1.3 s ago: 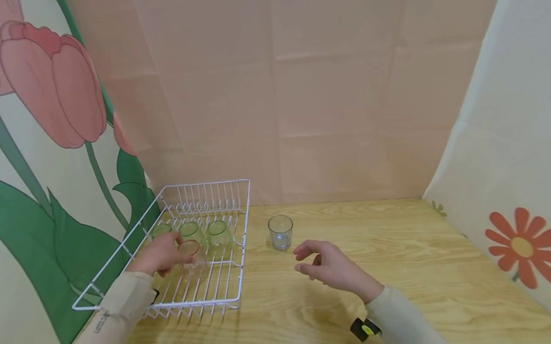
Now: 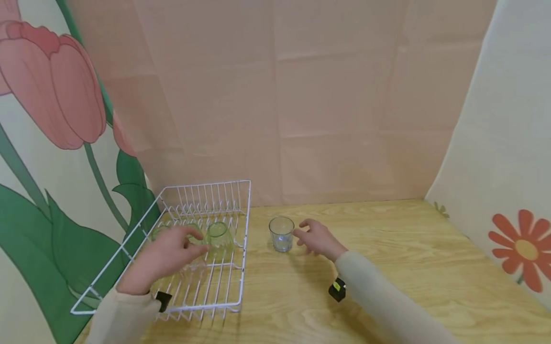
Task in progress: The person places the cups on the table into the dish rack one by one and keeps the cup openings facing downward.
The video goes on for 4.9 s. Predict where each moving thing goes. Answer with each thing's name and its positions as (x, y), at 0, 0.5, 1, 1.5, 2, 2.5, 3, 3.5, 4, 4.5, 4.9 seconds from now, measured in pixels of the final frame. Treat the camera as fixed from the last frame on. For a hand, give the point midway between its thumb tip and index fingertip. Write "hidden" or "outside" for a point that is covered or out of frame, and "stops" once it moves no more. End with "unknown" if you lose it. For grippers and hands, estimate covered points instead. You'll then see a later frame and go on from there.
clear blue-tinted glass cup: (282, 234) (282, 234) (281, 241) (290, 241) (290, 247) (292, 249) (296, 252) (295, 256) (293, 253) stops
left hand: (222, 245) (268, 260) (284, 251) (289, 240) (297, 239) (298, 242) (301, 246) (302, 252) (296, 241) (296, 242) (297, 247)
right hand: (311, 228) (304, 229) (304, 236) (315, 236) (314, 242) (316, 236) (321, 231) (317, 237) stops

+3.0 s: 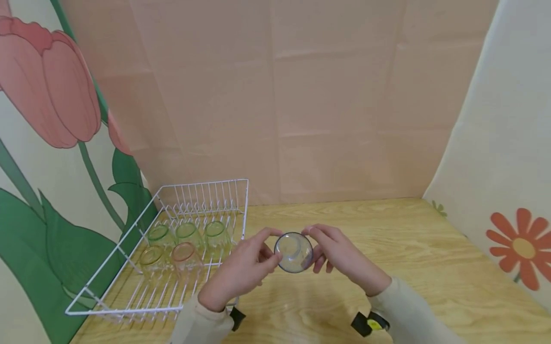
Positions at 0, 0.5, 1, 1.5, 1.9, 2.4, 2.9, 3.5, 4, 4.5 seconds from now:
clear blue-tinted glass cup: (294, 252) (293, 256) (291, 253) (289, 252) (289, 251) (290, 256) (290, 257) (287, 263) (284, 267) (246, 245)
left hand: (298, 246) (300, 251) (294, 240) (294, 242) (295, 247) (296, 253) (297, 250) (301, 250) (302, 258) (258, 236)
right hand: (318, 230) (315, 236) (314, 236) (312, 236) (312, 236) (308, 245) (307, 247) (303, 257) (303, 264) (306, 268)

